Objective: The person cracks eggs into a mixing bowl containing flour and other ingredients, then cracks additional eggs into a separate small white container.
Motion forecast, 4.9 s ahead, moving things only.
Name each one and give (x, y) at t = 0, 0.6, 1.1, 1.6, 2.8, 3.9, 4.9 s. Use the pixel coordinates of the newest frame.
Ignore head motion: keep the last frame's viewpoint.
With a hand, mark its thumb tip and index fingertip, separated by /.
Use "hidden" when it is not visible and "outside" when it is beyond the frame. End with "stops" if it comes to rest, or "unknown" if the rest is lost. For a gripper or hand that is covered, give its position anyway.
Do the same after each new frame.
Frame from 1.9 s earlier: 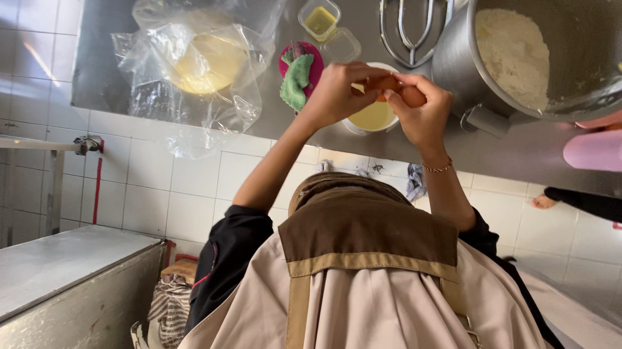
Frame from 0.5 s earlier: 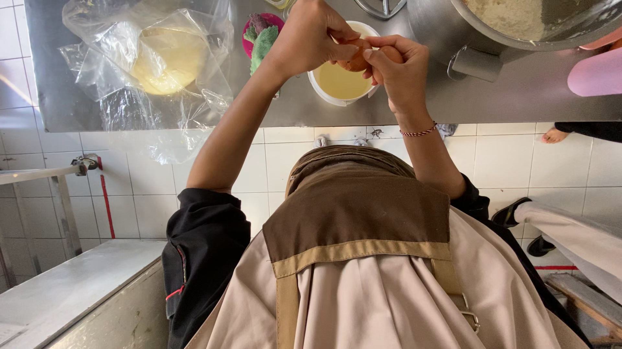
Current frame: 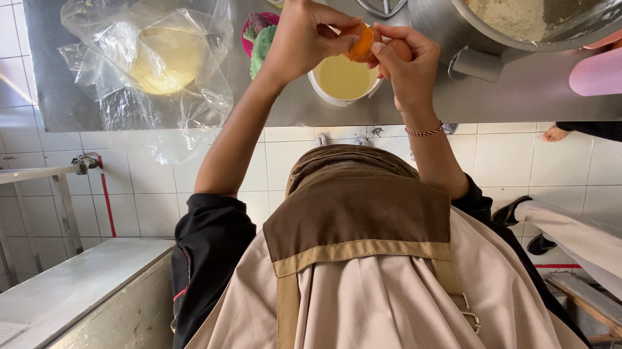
brown egg (shell): (363, 45) (367, 45) (369, 46) (382, 44) (370, 19) (373, 34) (375, 39)
brown egg: (398, 51) (397, 62) (397, 65) (404, 64) (402, 39) (410, 40) (406, 58)
brown eggshell half: hidden (350, 25) (347, 37) (363, 42) (344, 38) (340, 43) (334, 27)
left hand: (352, 38)/(357, 21) (349, 34)/(352, 10) (343, 50)/(352, 26) (333, 58)/(353, 39) (325, 34)/(339, 22) (327, 28)/(338, 24) (337, 44)/(338, 10)
right hand: (375, 45)/(374, 31) (382, 53)/(382, 32) (382, 56)/(384, 34) (393, 55)/(393, 33) (379, 35)/(374, 12) (378, 42)/(378, 19) (390, 46)/(392, 23)

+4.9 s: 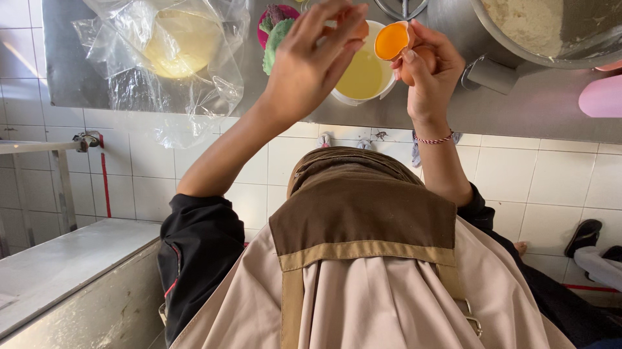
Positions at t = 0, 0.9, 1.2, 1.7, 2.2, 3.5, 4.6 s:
brown egg (shell): (393, 41) (398, 36) (386, 33) (394, 24) (403, 29) (407, 34) (405, 42)
brown egg: (421, 62) (429, 57) (420, 53) (426, 50) (432, 58) (438, 64) (436, 70)
brown eggshell half: (354, 24) (356, 29) (360, 37) (362, 33) (359, 31) (359, 31) (364, 36)
left hand: (355, 42)/(361, 8) (360, 47)/(368, 20) (352, 33)/(360, 15) (342, 24)/(357, 16) (339, 18)/(354, 11) (344, 16)/(359, 9) (349, 19)/(364, 15)
right hand: (407, 49)/(411, 26) (412, 47)/(417, 20) (398, 44)/(405, 17) (395, 41)/(403, 15) (403, 48)/(409, 22) (406, 51)/(416, 27) (403, 57)/(414, 34)

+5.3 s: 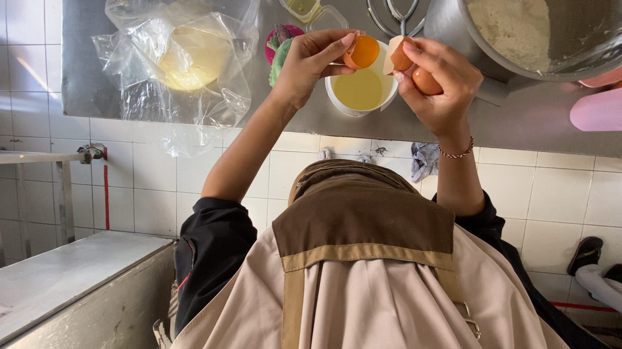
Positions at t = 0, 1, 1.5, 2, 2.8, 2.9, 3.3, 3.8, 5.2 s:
brown egg (shell): (398, 55) (383, 49) (416, 36) outside (352, 30) (350, 23) (342, 12) (370, 33) (370, 33)
brown egg: (427, 80) (407, 74) (425, 78) (415, 74) (400, 66) (400, 63) (426, 95) (415, 101) (396, 102)
brown eggshell half: (362, 51) (367, 36) (348, 34) (356, 63) (364, 60) (363, 54) hidden hidden hidden
left hand: (348, 37)/(361, 34) (365, 47)/(371, 23) (355, 45)/(357, 15) (362, 71)/(363, 49) (352, 50)/(363, 35) (352, 44)/(361, 19) (343, 21)/(342, 4) (351, 38)/(348, 25) (329, 81)/(325, 67)
right hand: (398, 70)/(409, 48) (393, 61)/(397, 40) (430, 52)/(432, 30) (590, 0)/(603, 21) (373, 57)/(381, 32) (376, 55)/(387, 21) (411, 78)/(438, 36) (410, 98)/(415, 82) (383, 110)/(402, 93)

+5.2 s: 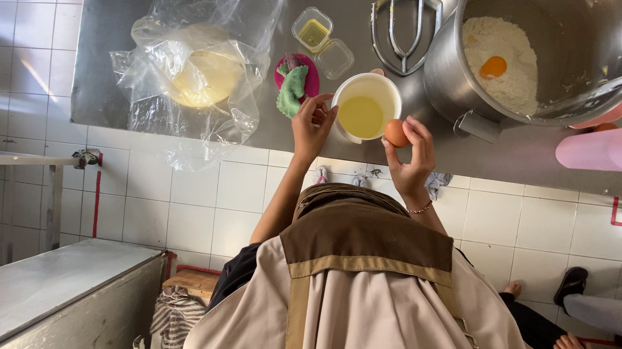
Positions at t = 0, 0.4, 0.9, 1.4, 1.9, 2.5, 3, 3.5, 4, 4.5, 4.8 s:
brown egg: (397, 133) (417, 114) (404, 123) (397, 125) (397, 125) (391, 104) (383, 96) (382, 87) (382, 93) stops
left hand: (334, 108)/(331, 95) (333, 104)/(332, 93) (329, 108)/(327, 98) (330, 110)/(330, 101) (336, 109)/(338, 99) (359, 108)/(360, 83) (372, 106)/(381, 76) (371, 98)/(382, 71) (384, 102)/(388, 81) stops
right hand: (384, 139)/(403, 125) (402, 124)/(422, 108) (391, 129)/(406, 113) (387, 133)/(401, 116) (385, 135)/(400, 117) (396, 101)/(391, 94) (394, 78)/(379, 90) (387, 91)/(393, 77) (387, 101)/(392, 83) (395, 102)/(396, 88) (394, 102)/(394, 89)

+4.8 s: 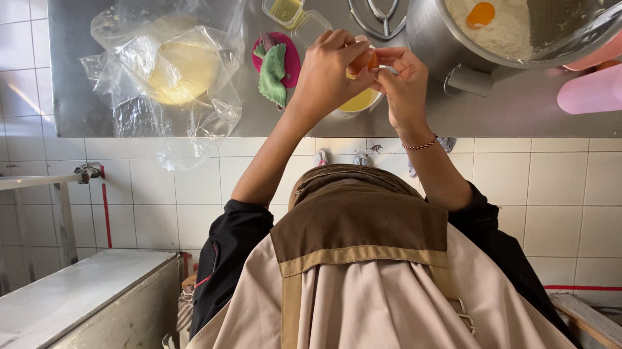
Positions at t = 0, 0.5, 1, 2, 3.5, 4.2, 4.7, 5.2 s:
brown egg: (363, 62) (368, 56) (369, 56) (376, 57) (381, 44) (382, 44) (362, 58) (367, 55)
brown eggshell half: hidden (355, 47) (349, 41) (356, 49) (347, 57) (345, 63) (343, 56) (337, 40)
left hand: (366, 73)/(367, 48) (360, 64)/(363, 32) (350, 58)/(356, 23) (342, 71)/(363, 41) (329, 55)/(339, 46) (330, 53)/(340, 50) (339, 51)/(346, 45) (342, 52)/(340, 23)
right hand: (377, 69)/(375, 55) (377, 67)/(379, 48) (376, 65)/(380, 47) (379, 69)/(388, 46) (375, 64)/(378, 48) (377, 59)/(376, 48) (363, 72)/(373, 51) (372, 66)/(383, 47)

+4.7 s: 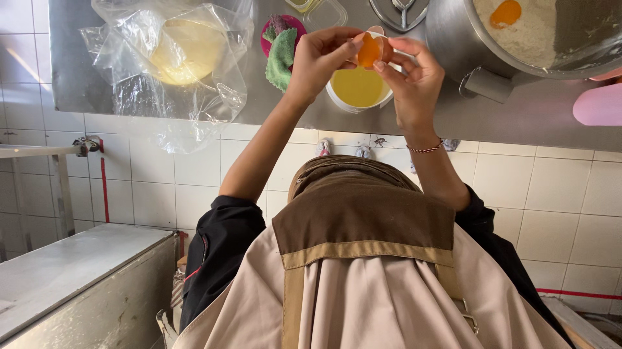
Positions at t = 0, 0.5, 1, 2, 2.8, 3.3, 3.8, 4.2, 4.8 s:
brown egg: (377, 50) (383, 47) (388, 47) (390, 42) (478, 36) outside outside (457, 7) (388, 28)
brown eggshell half: (358, 47) (353, 30) (362, 40) (357, 44) (369, 23) (383, 18) (397, 13) (410, 9) hidden
left hand: (354, 41)/(362, 35) (357, 44)/(358, 12) (360, 57)/(367, 27) (345, 46)/(349, 28) (347, 11)/(366, 10) unknown
right hand: (377, 66)/(390, 44) (387, 60)/(400, 40) (388, 62)/(403, 40) (391, 56)/(406, 32) (455, 58)/(480, 42) (609, 99)/outside (608, 94)/outside (455, 27)/outside (375, 45)/(399, 10)

